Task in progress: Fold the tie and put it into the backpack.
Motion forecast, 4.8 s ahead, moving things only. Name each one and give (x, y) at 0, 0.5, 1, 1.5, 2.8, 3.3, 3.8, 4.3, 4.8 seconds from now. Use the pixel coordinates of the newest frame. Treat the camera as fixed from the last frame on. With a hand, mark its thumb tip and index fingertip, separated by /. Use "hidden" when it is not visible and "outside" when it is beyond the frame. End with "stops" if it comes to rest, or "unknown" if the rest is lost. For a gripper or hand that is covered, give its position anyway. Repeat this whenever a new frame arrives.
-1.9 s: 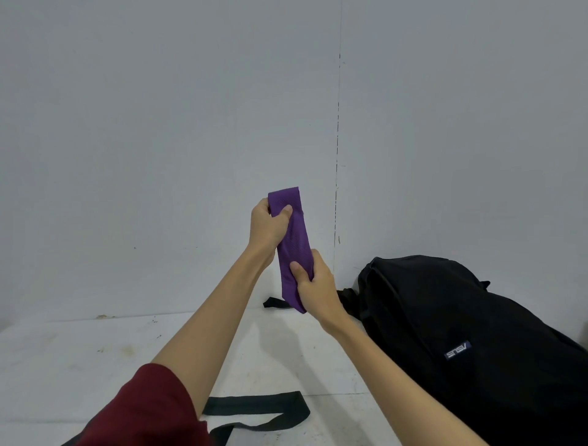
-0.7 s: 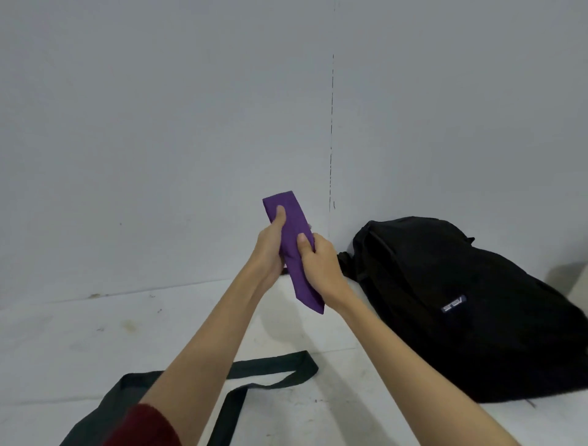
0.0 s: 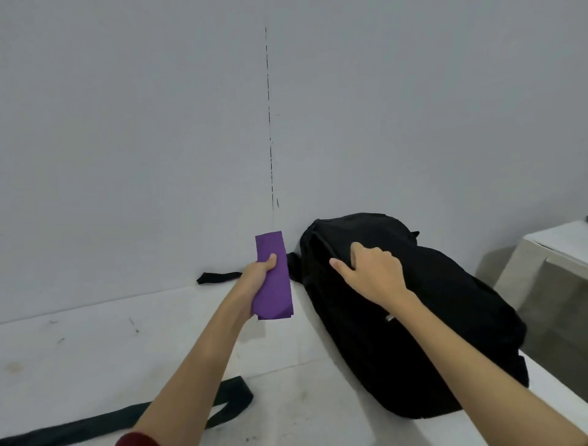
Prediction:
purple tie: (274, 278) (324, 276) (347, 255) (346, 253) hidden hidden hidden hidden hidden
dark green tie with crest: (101, 425) (101, 425) (101, 425) (101, 425) (46, 440) (102, 413) (116, 358) (180, 243) (199, 160)
black ASUS backpack: (413, 315) (431, 300) (431, 288) (432, 277) (356, 287) stops
left hand: (277, 256)/(283, 272) (342, 254)/(333, 274) (338, 240)/(347, 242) (343, 237)/(358, 233) outside/(44, 445) outside outside outside/(32, 295) (113, 167)/(131, 166)
right hand: (333, 253)/(357, 260) (378, 237)/(380, 245) (368, 241)/(375, 242) (362, 243)/(363, 235) (167, 424)/(164, 421) outside (28, 391)/outside (236, 224)/(226, 223) (165, 169)/(159, 165)

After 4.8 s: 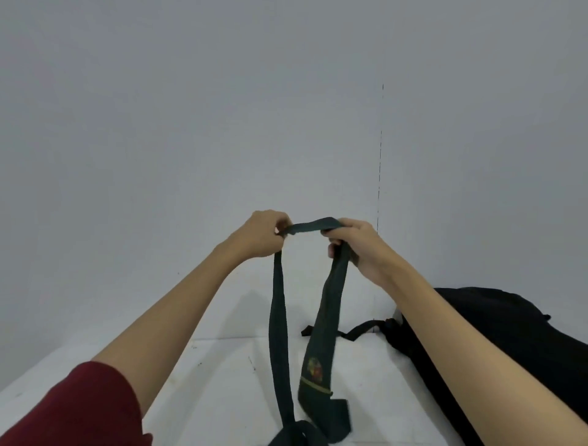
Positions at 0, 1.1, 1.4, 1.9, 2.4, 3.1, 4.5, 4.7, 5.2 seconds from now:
dark green tie with crest: (310, 226) (308, 237) (313, 209) (296, 180) (303, 185) (315, 241) (321, 274) (318, 283) (291, 276)
left hand: (283, 234)/(292, 233) (294, 230)/(292, 251) (276, 252)/(286, 259) (292, 163)/(285, 184) (282, 186)/(314, 183) (316, 206)/(322, 214) (317, 205)/(335, 215) (321, 214)/(335, 215) (279, 181)/(296, 186)
right hand: (321, 237)/(317, 234) (314, 234)/(315, 243) (321, 212)/(310, 211) (299, 191)/(301, 198) (297, 201)/(308, 208) (291, 164)/(309, 165) (294, 166)/(314, 185) (295, 166)/(311, 182) (287, 222)/(293, 241)

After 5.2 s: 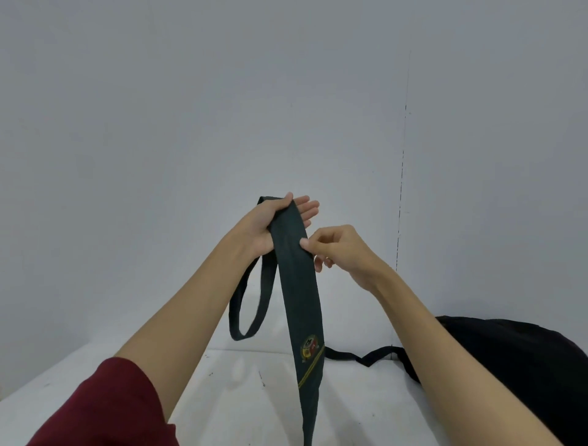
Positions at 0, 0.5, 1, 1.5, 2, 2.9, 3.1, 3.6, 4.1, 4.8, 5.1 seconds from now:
dark green tie with crest: (298, 290) (293, 303) (292, 301) (296, 300) (304, 308) (310, 316) (316, 313) (318, 299) (321, 284) (351, 263) (354, 268)
left hand: (294, 196)/(311, 202) (303, 212)/(315, 227) (293, 215)/(314, 217) (294, 218)/(306, 229) (305, 233)/(318, 243) (304, 291)/(290, 276) (322, 291)/(318, 275) (330, 312)/(330, 302) (318, 323)/(327, 324) (338, 341)/(330, 352) (341, 333)/(344, 328)
right hand: (299, 237)/(304, 255) (295, 217)/(299, 230) (302, 226)/(319, 247) (299, 243)/(290, 252) (301, 237)/(312, 248) (302, 242)/(300, 249) (320, 234)/(314, 241) (338, 239)/(330, 245) (348, 219)/(334, 225) (367, 192)/(352, 193) (363, 195)/(348, 197)

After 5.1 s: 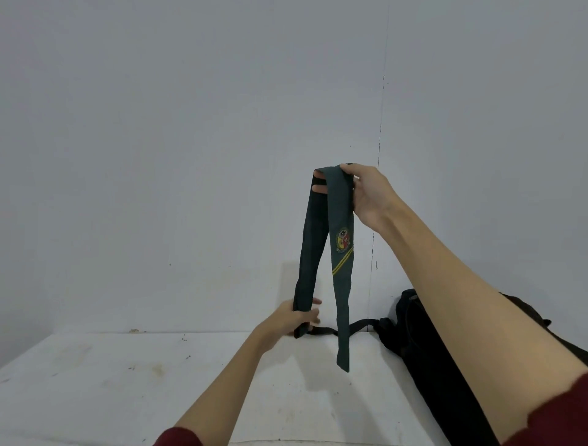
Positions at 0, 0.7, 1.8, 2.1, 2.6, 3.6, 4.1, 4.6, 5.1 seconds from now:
dark green tie with crest: (331, 244) (332, 255) (319, 279) (317, 277) (312, 282) (318, 266) (294, 315) (307, 301) (292, 320)
left hand: (319, 309)/(322, 304) (320, 231)/(328, 223) (310, 218)/(319, 212) (295, 208)/(322, 218) (322, 236)/(320, 236) (330, 256)/(334, 253) (316, 273)/(319, 272) (321, 277)/(325, 275) (312, 282)/(316, 270)
right hand: (340, 167)/(325, 170) (333, 168)/(316, 175) (317, 191)/(316, 188) (316, 194)/(315, 191) (310, 195)/(313, 193) (319, 173)/(323, 170) (323, 236)/(318, 289) (308, 243)/(321, 229) (320, 248)/(319, 255)

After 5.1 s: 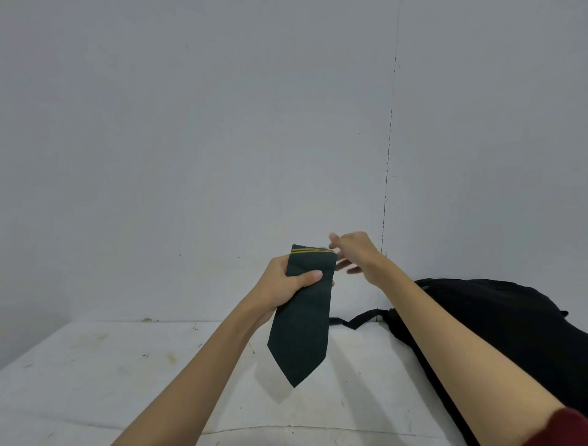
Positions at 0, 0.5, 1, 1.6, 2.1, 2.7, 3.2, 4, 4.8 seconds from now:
dark green tie with crest: (301, 311) (305, 309) (318, 301) (316, 299) (314, 292) (312, 274) (313, 271) (308, 260) (311, 259)
left hand: (322, 272)/(325, 260) (325, 265)/(326, 257) (321, 268)/(325, 260) (319, 260)/(321, 253) (312, 253)/(312, 244) (309, 239)/(310, 233) (312, 234)/(312, 226) (299, 222)/(301, 214) (303, 224)/(304, 213)
right hand: (329, 238)/(328, 245) (324, 263)/(311, 252) (333, 262)/(318, 254) (323, 271)/(313, 260) (309, 267)/(314, 253) (309, 282)/(308, 267) (290, 293)/(307, 264) (298, 284)/(299, 280) (309, 268)/(302, 256)

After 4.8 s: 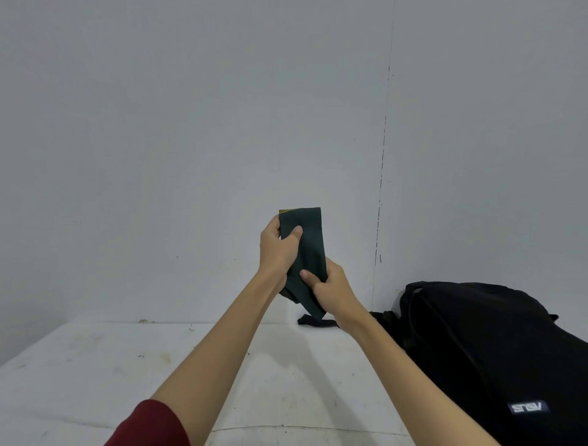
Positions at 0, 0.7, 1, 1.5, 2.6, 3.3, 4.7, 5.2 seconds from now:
dark green tie with crest: (305, 260) (297, 288) (292, 292) (353, 328) (443, 326) (440, 319) (451, 331) (454, 331)
black ASUS backpack: (501, 368) (501, 368) (501, 368) (501, 368) outside outside outside outside
left hand: (297, 226)/(298, 215) (289, 261)/(283, 242) (283, 264)/(271, 243) (342, 301)/(337, 276) (451, 311)/(438, 306) (448, 311)/(428, 294) (472, 330)/(447, 312) (479, 325)/(460, 312)
right hand: (302, 269)/(296, 258) (281, 316)/(291, 293) (279, 321)/(287, 302) (343, 345)/(348, 356) (492, 321)/(497, 325) (489, 300)/(498, 301) (492, 308)/(504, 309) (490, 304)/(500, 306)

